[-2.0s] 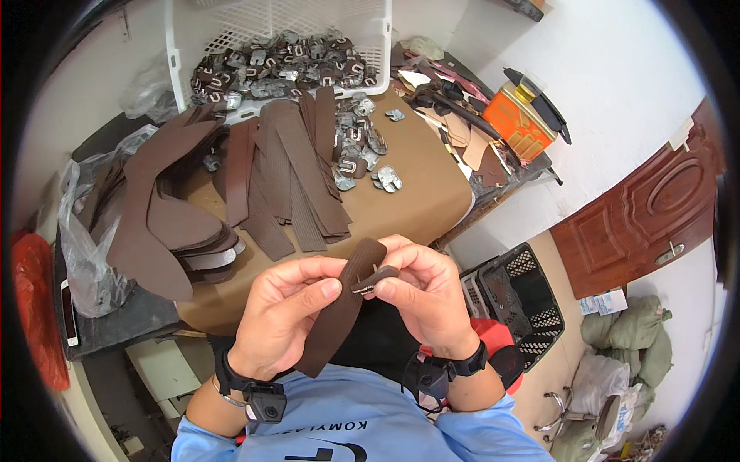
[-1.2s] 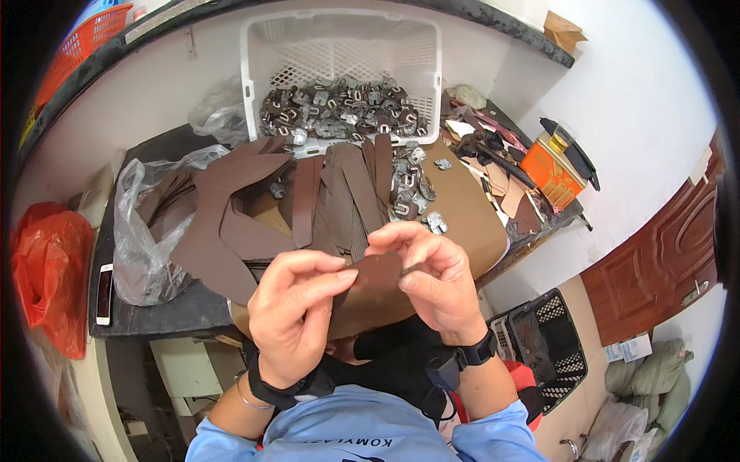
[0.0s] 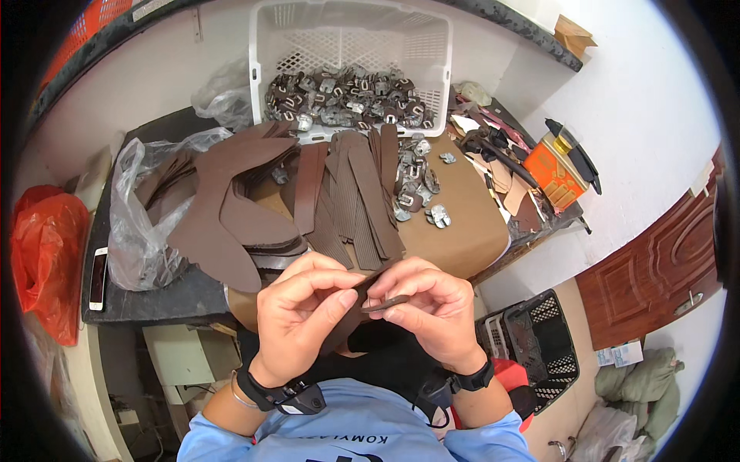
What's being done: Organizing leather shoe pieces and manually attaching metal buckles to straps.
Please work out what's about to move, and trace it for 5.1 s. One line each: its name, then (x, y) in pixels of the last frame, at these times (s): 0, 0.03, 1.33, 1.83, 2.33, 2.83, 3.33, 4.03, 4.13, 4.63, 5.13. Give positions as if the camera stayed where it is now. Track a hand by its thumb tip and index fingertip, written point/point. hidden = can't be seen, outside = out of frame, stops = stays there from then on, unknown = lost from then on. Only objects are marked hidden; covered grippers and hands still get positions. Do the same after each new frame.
brown leather strap: (356, 308) (355, 308) (360, 322) (367, 324) (403, 349) (396, 339) (406, 342) (400, 343) (398, 342) (395, 342) (402, 350)
metal buckle with leather tab: (385, 304) (385, 304) (382, 306) (391, 321) (404, 367) hidden hidden hidden hidden hidden hidden
left hand: (351, 296)/(359, 280) (351, 296)/(359, 280) (363, 317)/(361, 296) (374, 325)/(367, 312) (381, 352)/(389, 345) (375, 366)/(385, 362) (388, 356)/(401, 347) (383, 364)/(392, 364) (380, 368)/(389, 368) (378, 371)/(384, 365) (388, 371)/(394, 369)
right hand: (386, 315)/(389, 301) (386, 314)/(388, 299) (380, 320)/(384, 309) (386, 331)/(396, 321) (411, 374)/(436, 370) (418, 388)/(434, 379) (420, 386)/(437, 380) (417, 387)/(426, 382) (417, 387)/(427, 383) (422, 389)/(434, 384) (423, 393)/(434, 391)

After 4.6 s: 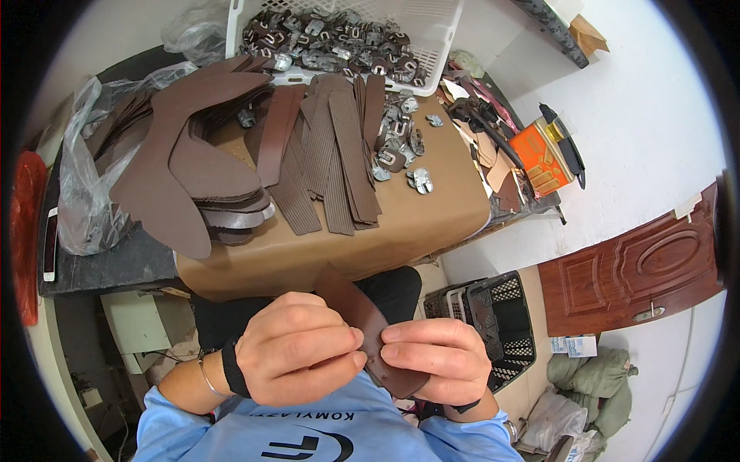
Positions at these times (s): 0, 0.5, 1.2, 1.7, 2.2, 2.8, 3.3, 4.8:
brown leather strap: (369, 323) (378, 334) (373, 329) (373, 330) (348, 347) (358, 321) (360, 307) (353, 319)
metal buckle with leather tab: hidden hidden hidden hidden (383, 357) (355, 341) (363, 324) hidden
left hand: (349, 358)/(359, 354) (361, 358)/(370, 360) (357, 355)/(366, 356) (360, 352)/(367, 355) (359, 352)/(370, 341) (350, 334)/(345, 326) (351, 311)/(355, 308) (344, 374)/(350, 367)
right hand: (396, 378)/(410, 373) (399, 384)/(411, 381) (383, 357)/(408, 374) (381, 360)/(407, 371) (378, 363)/(388, 353) (355, 346)/(362, 334) (361, 333)/(366, 316) (365, 359)/(367, 358)

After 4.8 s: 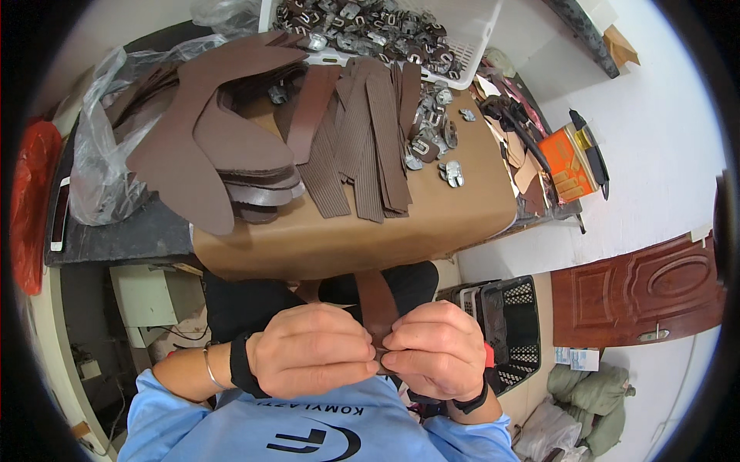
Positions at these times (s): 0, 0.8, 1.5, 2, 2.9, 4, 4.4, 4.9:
brown leather strap: (377, 310) (372, 311) (378, 323) (358, 307) (370, 301) (360, 300) (331, 314) (346, 317)
large curved brown leather piece: (184, 121) (184, 121) (184, 121) (184, 121) (184, 121) (184, 121) (190, 115) (184, 102)
left hand: (361, 366)/(369, 360) (359, 361)/(366, 360) (374, 370)/(371, 358) (344, 321)/(346, 300) (360, 304)/(361, 297) (355, 310)/(353, 290) (196, 143)/(176, 96) (170, 127)/(154, 72)
right hand: (384, 352)/(389, 352) (390, 374)/(389, 352) (389, 370)/(393, 362) (364, 326)/(391, 296) (364, 316)/(381, 298) (350, 309)/(372, 293) (352, 328)/(371, 313) (371, 335)/(387, 321)

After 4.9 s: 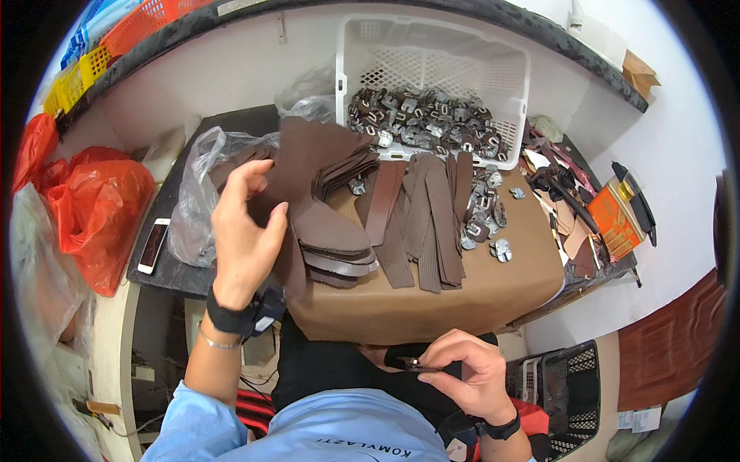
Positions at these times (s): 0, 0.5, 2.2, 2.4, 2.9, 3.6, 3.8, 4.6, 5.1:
brown leather strap: (401, 360) (424, 361) (409, 369) (412, 366) (414, 367) (385, 337) (381, 341) (367, 342) (366, 345)
metal buckle with leather tab: (423, 368) (433, 363) (423, 368) (425, 368) (431, 362) (388, 347) (383, 346) (366, 347) (368, 350)
large curved brown leather piece: (289, 191) (438, 307) (422, 346) (422, 351) (424, 347) (407, 317) (401, 318) (389, 306) (387, 319)
left hand: (278, 206)/(265, 165) (388, 353)/(418, 338) (388, 371)/(393, 350) (389, 368)/(400, 353) (397, 368)/(400, 354) (376, 349)/(374, 322) (372, 352)/(370, 322) (347, 343)/(360, 301) (356, 343)/(357, 317)
right hand: (420, 377)/(433, 366) (426, 376)/(443, 360) (429, 377)/(434, 359) (426, 378)/(431, 360) (429, 373)/(440, 353) (388, 356)/(403, 342) (387, 356)/(401, 341) (378, 361)/(395, 347) (376, 364)/(392, 349)

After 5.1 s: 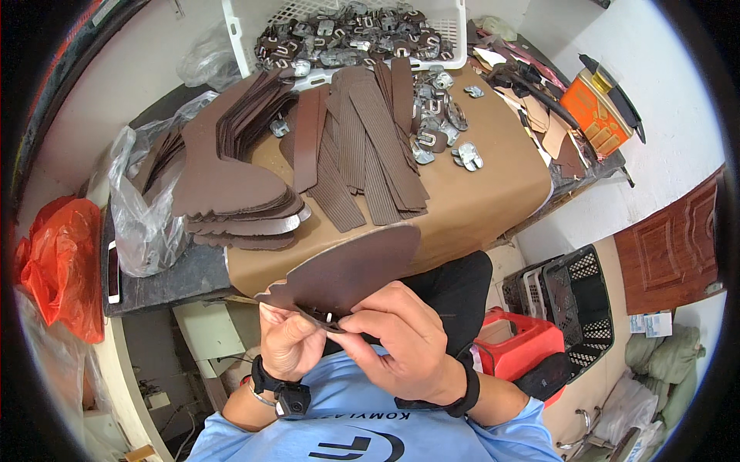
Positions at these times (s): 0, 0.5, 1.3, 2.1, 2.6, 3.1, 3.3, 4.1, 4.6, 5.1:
brown leather strap: (320, 318) (329, 321) (328, 336) (332, 338) (334, 338) (369, 321) (374, 317) (360, 328) (381, 329) (387, 338)
metal buckle with leather tab: (325, 323) (333, 324) (330, 340) (334, 341) (337, 342) (378, 321) (382, 317) (385, 304) (399, 324) (397, 338)
large curved brown leather piece: (339, 277) (360, 300) (343, 330) (343, 340) (358, 341) (390, 312) (394, 305) (368, 273) (388, 288) (392, 296)
left hand: (308, 317)/(303, 284) (330, 337)/(311, 314) (296, 335)/(311, 321) (288, 337)/(310, 326) (346, 357)/(330, 326) (363, 332)/(351, 310) (365, 335)/(354, 312) (350, 304)/(357, 287) (376, 316)/(376, 296) (383, 335)/(378, 318)
right hand: (341, 337)/(349, 317) (346, 334)/(362, 321) (340, 344)/(351, 327) (346, 342)/(358, 327) (352, 346)/(364, 327) (374, 331)/(382, 311) (377, 331)/(381, 307) (381, 315)/(396, 260) (402, 334)/(411, 309) (395, 350)/(397, 333)

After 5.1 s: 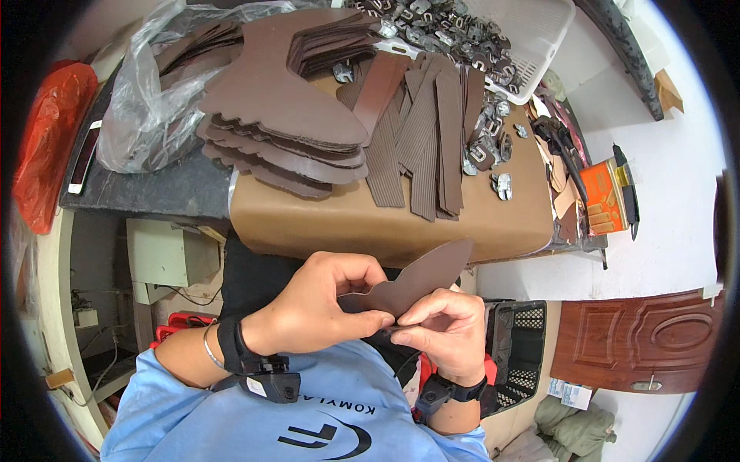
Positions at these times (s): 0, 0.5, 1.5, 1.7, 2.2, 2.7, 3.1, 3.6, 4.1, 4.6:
brown leather strap: (390, 328) (408, 300) (395, 322) (403, 324) (408, 337) (412, 334) (431, 316) (401, 329) (387, 322) (387, 329)
metal buckle with leather tab: (399, 330) (414, 304) (429, 311) (429, 318) (431, 336) (429, 332) (446, 320) (428, 322) (415, 316) (407, 334)
large curved brown leather piece: (407, 288) (416, 275) (417, 278) (423, 281) (430, 297) (441, 302) (449, 289) (440, 287) (427, 277) (425, 294)
left hand: (387, 323)/(385, 305) (395, 317)/(399, 284) (403, 287)/(412, 282) (407, 294)/(415, 289) (418, 316)/(423, 310) (416, 317)/(420, 312) (422, 341)/(428, 303) (409, 312)/(416, 297) (394, 296)/(412, 287) (394, 310)/(398, 305)
right hand: (393, 341)/(402, 325) (405, 310)/(423, 295) (433, 321)/(443, 299) (432, 324)/(447, 303) (433, 346)/(440, 322) (422, 346)/(438, 324) (438, 333)/(463, 299) (420, 336)/(445, 303) (410, 328)/(432, 288) (393, 340)/(409, 328)

